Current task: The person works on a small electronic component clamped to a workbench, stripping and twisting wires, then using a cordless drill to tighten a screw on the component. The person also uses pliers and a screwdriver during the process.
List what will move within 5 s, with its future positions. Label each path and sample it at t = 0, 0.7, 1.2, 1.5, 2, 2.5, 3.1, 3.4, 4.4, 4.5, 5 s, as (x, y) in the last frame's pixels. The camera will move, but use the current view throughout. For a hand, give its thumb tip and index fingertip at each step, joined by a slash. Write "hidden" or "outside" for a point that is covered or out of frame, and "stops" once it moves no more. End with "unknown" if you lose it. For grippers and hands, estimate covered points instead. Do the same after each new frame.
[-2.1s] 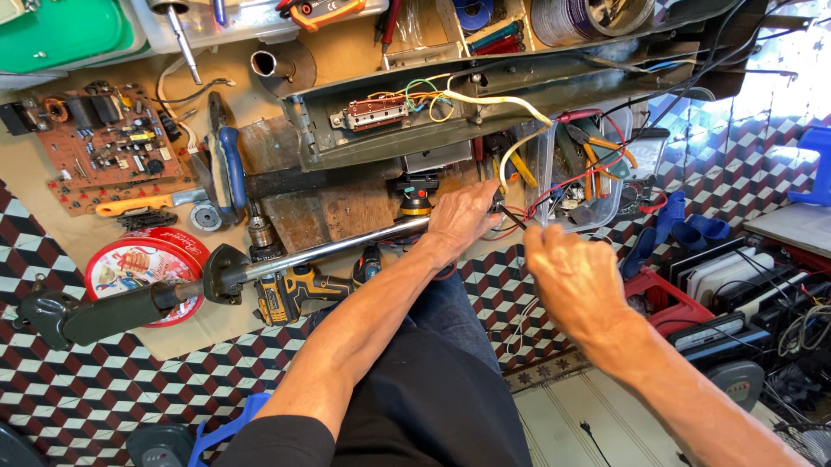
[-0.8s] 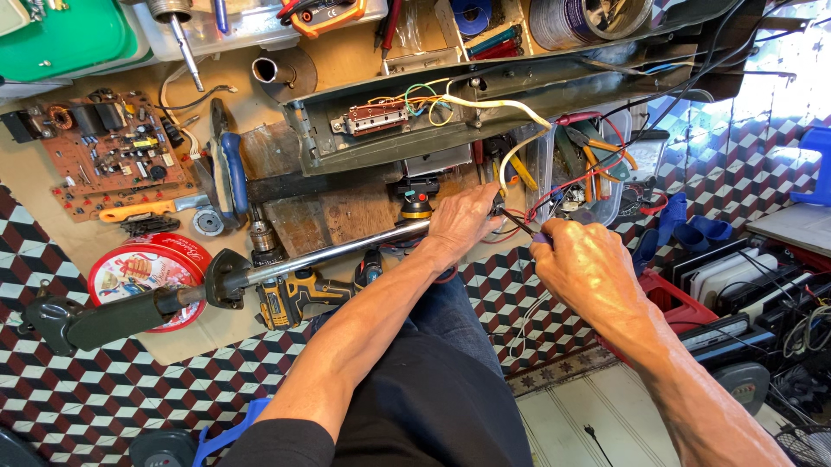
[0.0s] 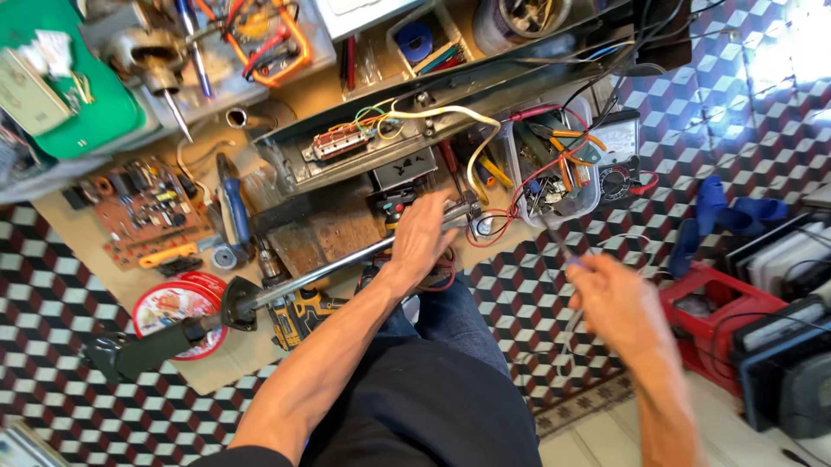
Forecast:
chrome fan pole with dark bracket: (296, 283) (346, 264) (366, 244) (368, 239) (366, 239) (337, 250) (292, 271) (287, 269) (295, 285) (266, 295) (299, 264)
purple-handled screwdriver: (571, 259) (472, 223) hidden hidden hidden hidden (470, 230) stops
cream-yellow electrical cable: (483, 118) (483, 118) (494, 102) (497, 105) (492, 104) (481, 111) (466, 97) (466, 98) (474, 114) (475, 131) (471, 148)
left hand: (454, 229)/(447, 195) (447, 215)/(441, 196) (435, 215)/(432, 196) (433, 214)/(430, 194) (441, 213)/(436, 192) (444, 217)/(438, 196) (435, 217)/(428, 198) (434, 220)/(428, 201) (434, 234)/(433, 215) (429, 235)/(428, 217) (438, 214)/(432, 197)
right hand: (568, 267)/(571, 265) (498, 206)/(493, 193) (480, 168)/(466, 170) (484, 178)/(479, 177) (476, 178)/(470, 180) (480, 183)/(476, 184) (473, 175)/(476, 173) (487, 175)/(488, 176) (483, 183)/(491, 187) (484, 191)/(491, 194) (475, 181)/(482, 182)

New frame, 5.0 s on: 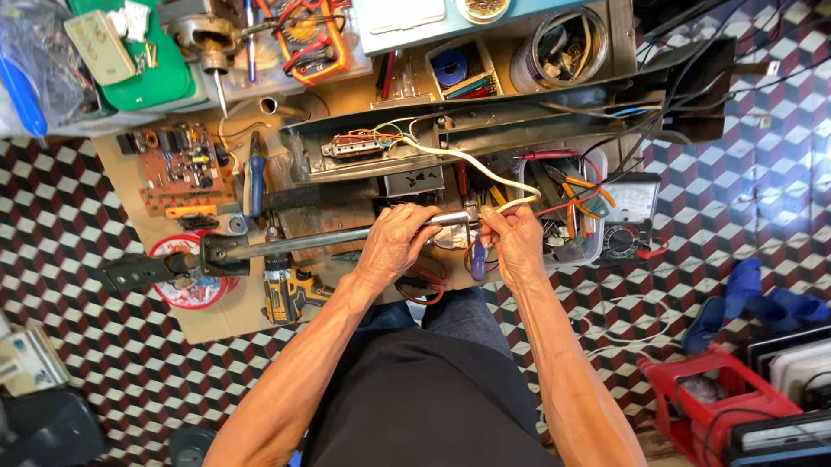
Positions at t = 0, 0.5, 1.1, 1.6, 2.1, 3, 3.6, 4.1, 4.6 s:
chrome fan pole with dark bracket: (296, 243) (353, 224) (369, 215) (348, 221) (324, 226) (318, 228) (300, 231) (292, 225) (270, 248)
cream-yellow electrical cable: (491, 175) (517, 144) (521, 141) (509, 144) (507, 146) (512, 146) (509, 151) (508, 147) (469, 140)
left hand: (437, 229)/(435, 211) (445, 227)/(438, 207) (449, 223)/(444, 203) (454, 227)/(448, 205) (452, 224)/(445, 206) (452, 224)/(445, 206) (448, 220)/(440, 216) (443, 221)/(436, 220) (432, 220)/(426, 216)
right hand: (486, 208)/(493, 210) (499, 201)/(493, 208) (491, 205)/(484, 208) (490, 210)/(485, 217) (493, 206)/(487, 212) (488, 205)/(484, 210) (497, 212)/(485, 211) (477, 227)/(474, 214) (469, 217)/(463, 208)

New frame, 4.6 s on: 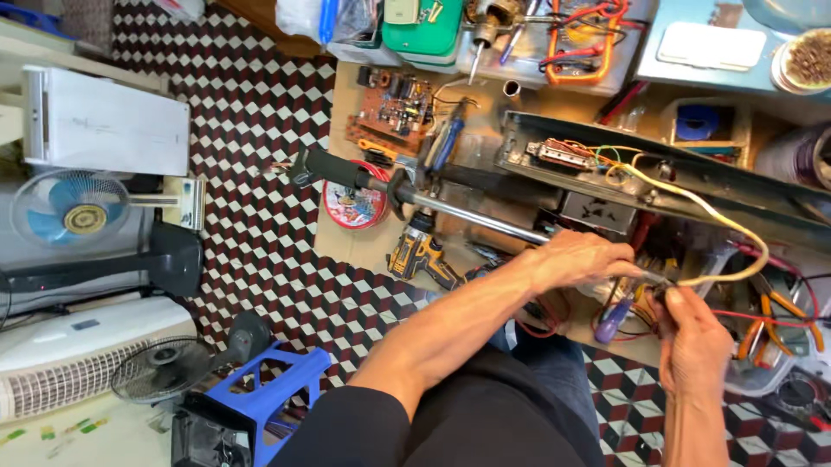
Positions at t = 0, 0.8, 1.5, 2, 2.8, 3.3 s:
chrome fan pole with dark bracket: (467, 215) (505, 235) (528, 239) (543, 240) (538, 237) (517, 231)
purple-handled screwdriver: (615, 313) (615, 313) (615, 313) (615, 313) (648, 332) (703, 384)
cream-yellow electrical cable: (730, 223) (784, 261) (803, 264) (815, 262) stops
left hand: (643, 278)/(629, 270) (686, 304)/(693, 271) (703, 321)/(734, 260) (719, 311)/(752, 271) (718, 313)/(746, 267) (718, 312)/(741, 266)
right hand: (677, 298)/(673, 285) (706, 310)/(704, 308) (728, 318)/(717, 304) (728, 313)/(724, 299) (684, 346)/(694, 346) (718, 388)/(737, 383)

